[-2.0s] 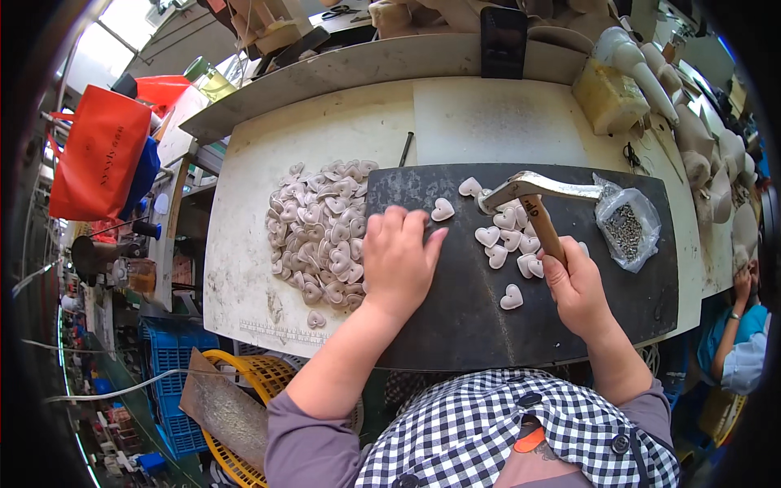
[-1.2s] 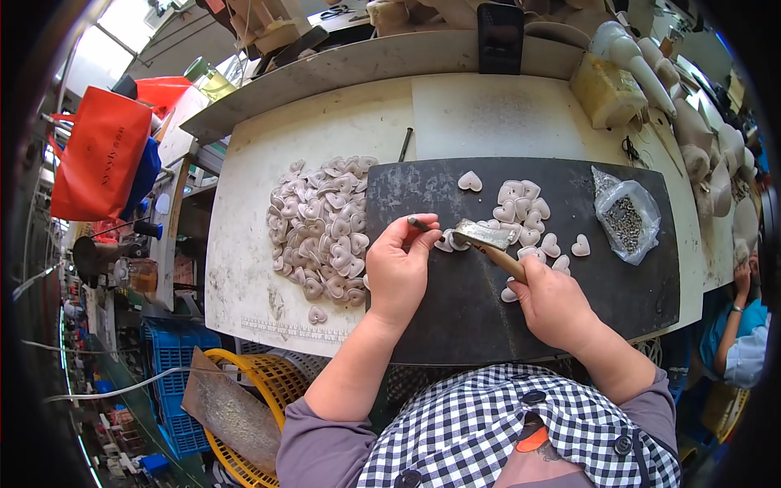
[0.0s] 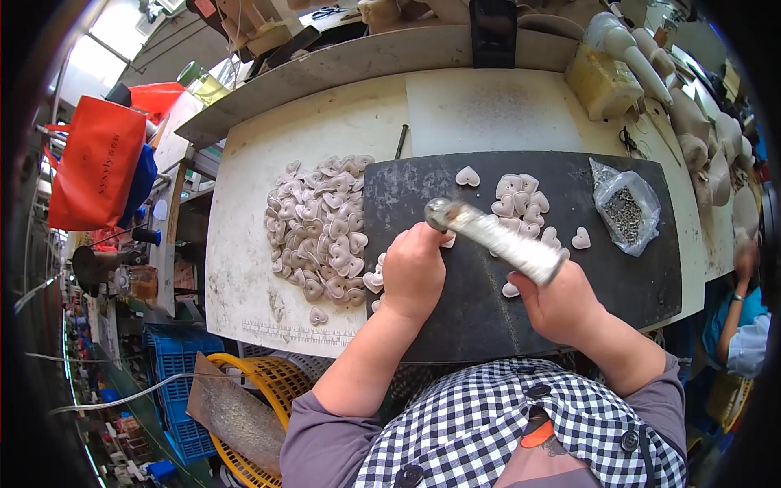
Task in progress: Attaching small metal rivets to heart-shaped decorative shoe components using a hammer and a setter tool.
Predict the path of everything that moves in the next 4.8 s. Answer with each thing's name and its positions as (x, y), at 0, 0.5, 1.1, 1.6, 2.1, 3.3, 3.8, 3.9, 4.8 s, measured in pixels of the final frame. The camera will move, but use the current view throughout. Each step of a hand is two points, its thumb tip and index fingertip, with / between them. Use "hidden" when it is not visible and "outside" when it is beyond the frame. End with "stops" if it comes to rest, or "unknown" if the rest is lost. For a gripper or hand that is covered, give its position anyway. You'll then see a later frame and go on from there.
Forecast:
hammer with wooden handle: (512, 253) (494, 228) (536, 322) (546, 317) stops
dark metal rivet setter: (394, 221) (378, 219) (432, 226) (506, 264) (523, 287) (520, 295) (519, 288) (519, 291) (510, 294)
pale pink heart ornament: (447, 239) (447, 239) (461, 232) (536, 267) (536, 292) (534, 304) (542, 299) (543, 294) (535, 291)
left hand: (441, 237)/(443, 234) (396, 222)/(393, 217) (452, 224)/(459, 238) (528, 272)/(528, 268) (530, 293)/(525, 284) (531, 300)/(531, 307) (531, 293)/(538, 297) (535, 295)/(536, 296) (526, 294)/(528, 290)
right hand: (521, 280)/(526, 255) (510, 267)/(519, 259) (567, 321)/(562, 302) (556, 293)/(563, 278) (540, 298)/(549, 292) (543, 308)/(551, 300) (544, 330)/(559, 315) (552, 322)/(568, 307) (619, 218)/(623, 216)

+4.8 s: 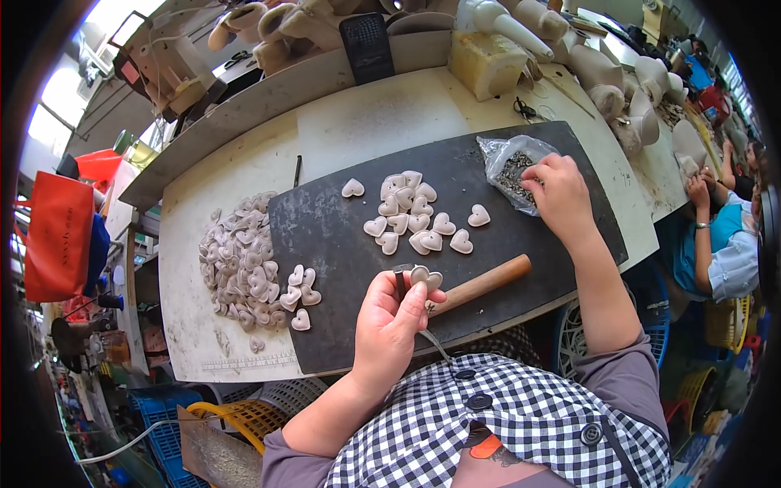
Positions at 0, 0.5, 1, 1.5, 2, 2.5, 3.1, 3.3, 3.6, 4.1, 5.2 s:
hammer with wooden handle: (464, 293) (464, 293) (464, 293) (464, 293) (464, 293) (464, 293) (464, 293) (464, 293) (464, 293) (464, 293) (447, 304)
dark metal rivet setter: (400, 285) (393, 279) (399, 278) (408, 289) (405, 294) (352, 315) (330, 306) (331, 302) (336, 303) (316, 301) (347, 303)
pale pink heart ornament: (426, 278) (410, 275) (415, 270) (414, 273) (407, 279) (348, 303) (333, 313) (336, 313) (334, 314) (336, 313) (321, 314)
left hand: (414, 283)/(421, 278) (408, 278)/(417, 273) (414, 275)/(421, 269) (427, 285)/(425, 270) (427, 290)/(422, 281) (362, 311)/(355, 300) (341, 306)/(332, 304) (344, 304)/(331, 304) (346, 307)/(333, 307) (333, 302)/(327, 293) (343, 305)/(348, 302)
right hand: (523, 185)/(528, 182) (532, 174)/(533, 171) (503, 212)/(499, 203) (441, 276)/(444, 267) (437, 281)/(439, 271) (396, 295)/(384, 272) (378, 338)/(358, 306) (378, 337)/(359, 305) (380, 335)/(359, 305) (381, 335)/(360, 307) (488, 303)/(475, 279)

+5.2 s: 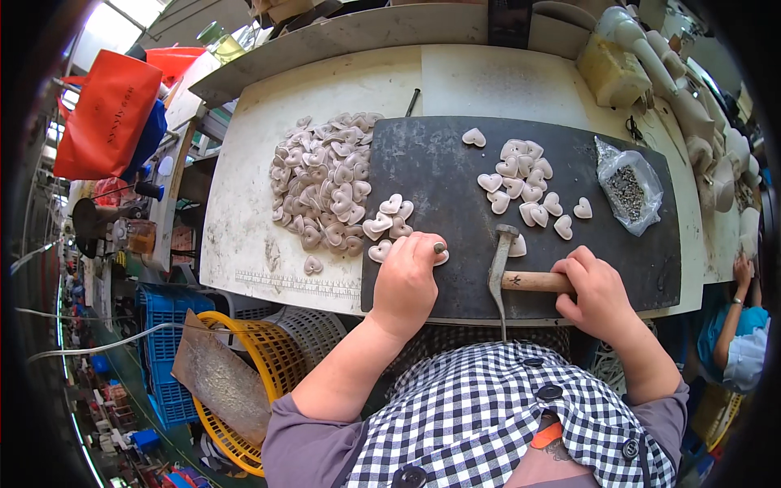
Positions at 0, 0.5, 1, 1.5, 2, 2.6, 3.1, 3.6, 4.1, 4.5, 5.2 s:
hammer with wooden handle: (532, 282) (513, 255) (530, 232) (516, 239) (507, 244) (559, 221) (568, 261) (559, 274) (559, 279) (557, 273) (626, 270)
dark metal rivet setter: (438, 249) (427, 236) (404, 238) (424, 241) (408, 240) (428, 224) (485, 226) (485, 225) (482, 233) (479, 226) (517, 239)
left hand: (433, 249)/(441, 247) (431, 247)/(427, 240) (418, 246)/(419, 241) (426, 251)/(432, 243) (421, 250)/(416, 247) (439, 239)/(433, 227) (491, 246)/(493, 222) (487, 234)/(494, 228) (481, 241)/(493, 235) (483, 238)/(493, 231) (502, 247)/(514, 238)
right hand: (565, 295)/(562, 268) (524, 291)/(528, 268) (540, 273)/(528, 256) (534, 274)/(525, 262) (521, 283)/(525, 259) (568, 264)/(562, 265) (575, 293)/(575, 282) (559, 304)/(569, 293) (556, 308)/(567, 296) (557, 303)/(572, 294) (601, 304)/(595, 290)

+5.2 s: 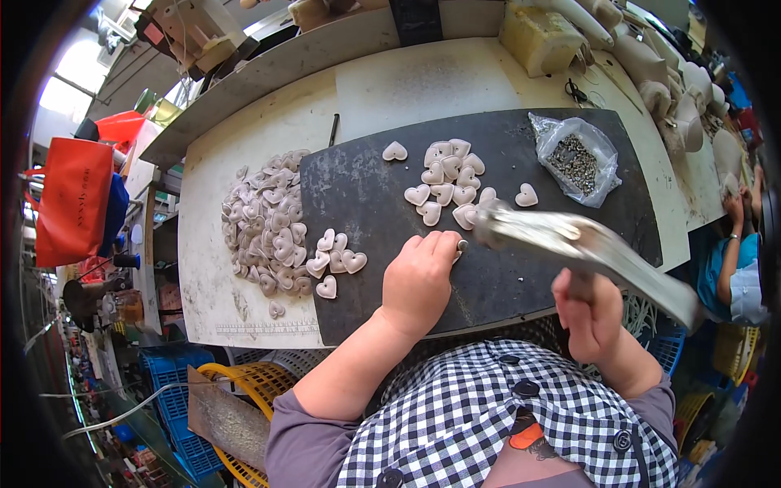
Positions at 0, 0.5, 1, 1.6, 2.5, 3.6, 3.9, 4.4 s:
hammer with wooden handle: (580, 259) (501, 263) (503, 250) (504, 235) (494, 256) (492, 235) (501, 206) (515, 198)
dark metal rivet setter: (460, 245) (391, 240) (392, 233) (401, 231) (408, 233) (395, 224) (435, 235) (420, 242)
left hand: (446, 256)/(456, 245) (414, 241)/(414, 242) (409, 239)/(392, 221) (408, 246)/(410, 229) (409, 238)/(413, 233) (408, 234)/(403, 232) (429, 243)/(425, 232) (426, 244)/(417, 226)
right hand: (558, 298)/(551, 284) (517, 291)/(522, 273) unknown

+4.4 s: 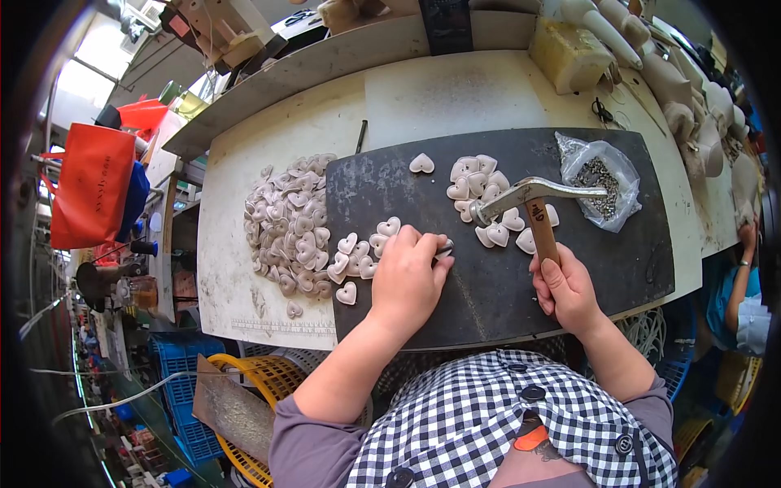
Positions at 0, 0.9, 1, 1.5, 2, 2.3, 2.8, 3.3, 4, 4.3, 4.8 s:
hammer with wooden handle: (538, 218) (497, 267) (498, 266) (502, 253) (505, 248) (505, 232) (538, 216) (534, 219) (489, 283) (492, 284) (494, 290)
dark metal rivet setter: (442, 254) (417, 243) (410, 240) (442, 242) (409, 246) (435, 244) (429, 154) (419, 264) (403, 253) (404, 258) (419, 275)
pale pink heart ornament: (443, 208) (443, 208) (443, 208) (443, 208) (443, 208) (441, 255) (409, 242) (377, 229) stops
pale pink heart ornament: (421, 163) (421, 163) (421, 163) (421, 163) (421, 163) (421, 163) (428, 219) (435, 276) (428, 275) stops
left hand: (447, 256)/(440, 238) (429, 252)/(427, 248) (419, 244)/(422, 241) (433, 251)/(441, 244) (426, 254)/(416, 252) (434, 248)/(431, 243) (429, 164)/(420, 150) (437, 269)/(405, 270) (411, 265)/(412, 252) (414, 264)/(414, 253) (413, 267)/(419, 264)
right hand: (545, 259)/(534, 270) (507, 297)/(523, 287) (508, 296)/(523, 287) (517, 289)/(524, 277) (515, 287)/(524, 272) (515, 275)/(519, 273) (544, 259)/(531, 268) (539, 262)/(528, 270) (502, 312)/(513, 300) stops

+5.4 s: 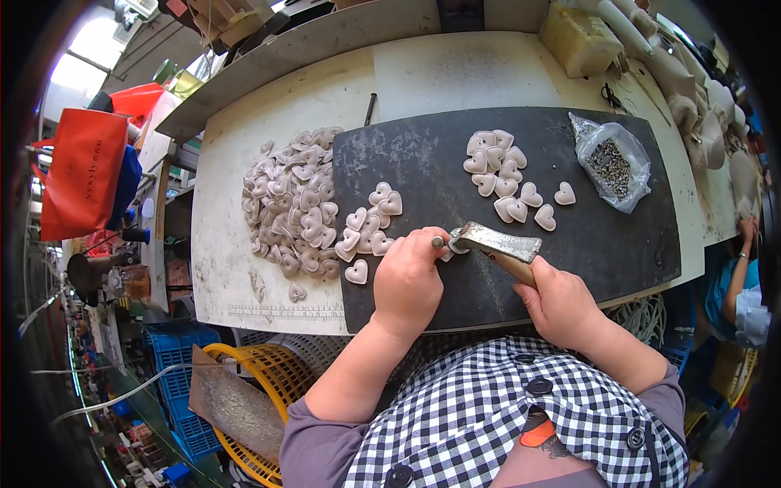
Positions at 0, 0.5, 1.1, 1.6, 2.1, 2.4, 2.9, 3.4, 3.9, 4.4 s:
hammer with wooden handle: (511, 260) (525, 243) (559, 206) (584, 199) (578, 198) (577, 196) (574, 195) (571, 194) (501, 278) (499, 275)
dark metal rivet setter: (439, 243) (434, 245) (426, 227) (458, 187) (465, 226) (450, 218) (445, 220) (429, 233) (413, 247) (411, 251)
pale pink heart ornament: (483, 183) (483, 183) (474, 188) (468, 192) (464, 215) (460, 234) (448, 233) (439, 263) stops
pale pink heart ornament: (475, 163) (475, 163) (475, 163) hidden hidden hidden (463, 231) stops
left hand: (430, 245)/(442, 238) (438, 247)/(435, 247) (428, 232)/(421, 218) (478, 206)/(455, 182) (470, 235)/(452, 213) (457, 224)/(442, 213) (456, 237)/(439, 218) (427, 261)/(419, 245) (425, 256)/(427, 241) (417, 255)/(422, 249)
right hand: (519, 288)/(529, 275) (528, 284)/(535, 263) (556, 252)/(547, 259) (578, 243)/(560, 248) (573, 241)/(556, 246) (571, 240)/(556, 245) (560, 245)/(555, 242) (553, 250)/(552, 244) (518, 306)/(524, 286) (518, 304)/(527, 290)

